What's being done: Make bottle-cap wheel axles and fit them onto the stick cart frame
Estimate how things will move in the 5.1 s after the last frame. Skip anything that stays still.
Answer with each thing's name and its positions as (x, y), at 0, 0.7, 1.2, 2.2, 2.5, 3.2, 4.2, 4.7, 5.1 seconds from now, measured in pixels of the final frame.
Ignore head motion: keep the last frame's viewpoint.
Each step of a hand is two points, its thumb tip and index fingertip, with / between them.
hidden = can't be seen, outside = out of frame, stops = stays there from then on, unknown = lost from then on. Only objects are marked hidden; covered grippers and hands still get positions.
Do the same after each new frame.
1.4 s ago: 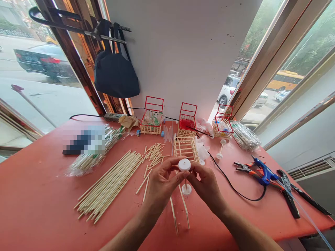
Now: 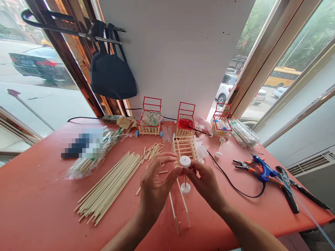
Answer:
left hand: (179, 167)/(177, 162) (177, 165)/(179, 163) (158, 151)/(161, 148) (184, 168)/(182, 157) (185, 168)/(183, 160) (183, 169)/(183, 162) (185, 169)/(183, 155) (185, 169)/(183, 161) (186, 171)/(180, 154)

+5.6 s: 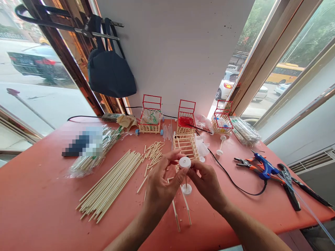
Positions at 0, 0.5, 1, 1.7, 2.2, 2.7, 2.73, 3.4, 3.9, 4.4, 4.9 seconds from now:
left hand: (184, 167)/(180, 151) (185, 168)/(181, 155) (148, 151)/(153, 149) (186, 167)/(186, 159) (190, 171)/(180, 152) (185, 168)/(181, 159) (185, 168)/(181, 159) (184, 169)/(181, 160) (184, 169)/(183, 160) (184, 168)/(182, 160) (189, 170)/(180, 155)

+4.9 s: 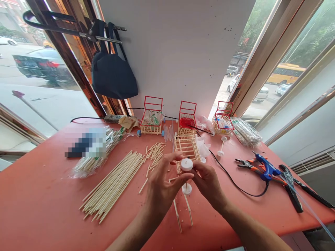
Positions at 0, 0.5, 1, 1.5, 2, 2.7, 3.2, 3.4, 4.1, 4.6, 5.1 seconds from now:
left hand: (190, 171)/(182, 157) (187, 168)/(184, 157) (186, 169)/(182, 160) (187, 169)/(182, 157) (179, 163)/(183, 156) (188, 169)/(184, 157) (186, 169)/(187, 162) stops

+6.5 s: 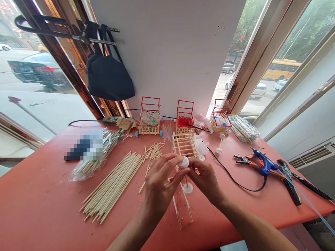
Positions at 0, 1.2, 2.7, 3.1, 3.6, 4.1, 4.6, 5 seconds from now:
stick axle with two white bottle-cap wheels: (186, 175) (186, 176) (187, 177) (187, 176) (188, 171) (187, 173) (194, 177) (194, 172)
left hand: (185, 166)/(184, 159) (183, 166)/(184, 160) (182, 167)/(185, 162) (186, 168)/(180, 153) (187, 163)/(182, 160) (194, 165)/(185, 160) (200, 160)/(196, 154) (202, 157)/(198, 153)
right hand: (182, 166)/(181, 170) (181, 166)/(181, 171) (181, 168)/(180, 170) (183, 167)/(182, 170) (186, 162)/(182, 165) (188, 160)/(187, 162) (208, 145)/(200, 137) (204, 141)/(199, 139)

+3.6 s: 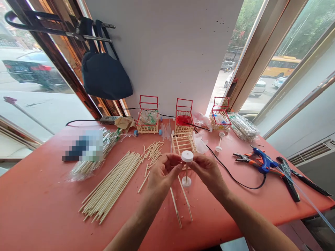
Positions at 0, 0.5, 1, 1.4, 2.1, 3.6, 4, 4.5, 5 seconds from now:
stick axle with two white bottle-cap wheels: (187, 169) (186, 172) (193, 176) (193, 171) (187, 169) (196, 162) stops
left hand: (186, 162)/(181, 159) (192, 164)/(184, 159) (199, 158)/(194, 153) (201, 155)/(197, 152) (194, 160)/(192, 162) (190, 161)/(192, 164) stops
right hand: (185, 161)/(181, 164) (187, 159)/(186, 161) (207, 143)/(199, 135) (203, 140)/(197, 138) (197, 157)/(195, 152) (202, 158)/(196, 158) (201, 162)/(196, 161) (201, 162)/(197, 162) (204, 160)/(196, 162)

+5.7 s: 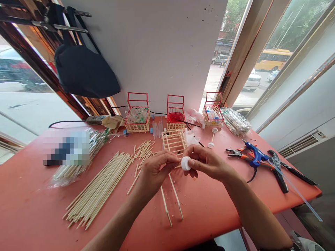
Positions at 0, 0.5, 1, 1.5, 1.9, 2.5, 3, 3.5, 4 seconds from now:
stick axle with two white bottle-cap wheels: (185, 165) (184, 163) (185, 163) (184, 163) (178, 158) (171, 169) (173, 165) (175, 163) (173, 167)
left hand: (179, 162)/(182, 164) (178, 161)/(180, 164) (177, 161)/(181, 163) (177, 161)/(181, 164) (176, 158)/(176, 158) (179, 158)/(178, 161) (177, 157)/(175, 156) (177, 157)/(175, 158) (170, 158)/(170, 147)
right hand: (187, 161)/(186, 162) (188, 160)/(184, 161) (188, 159)/(183, 160) (186, 160)/(184, 160) (191, 152)/(178, 149) (185, 158)/(182, 144) (180, 154)/(180, 149) (171, 161)/(174, 164) (170, 165)/(172, 170)

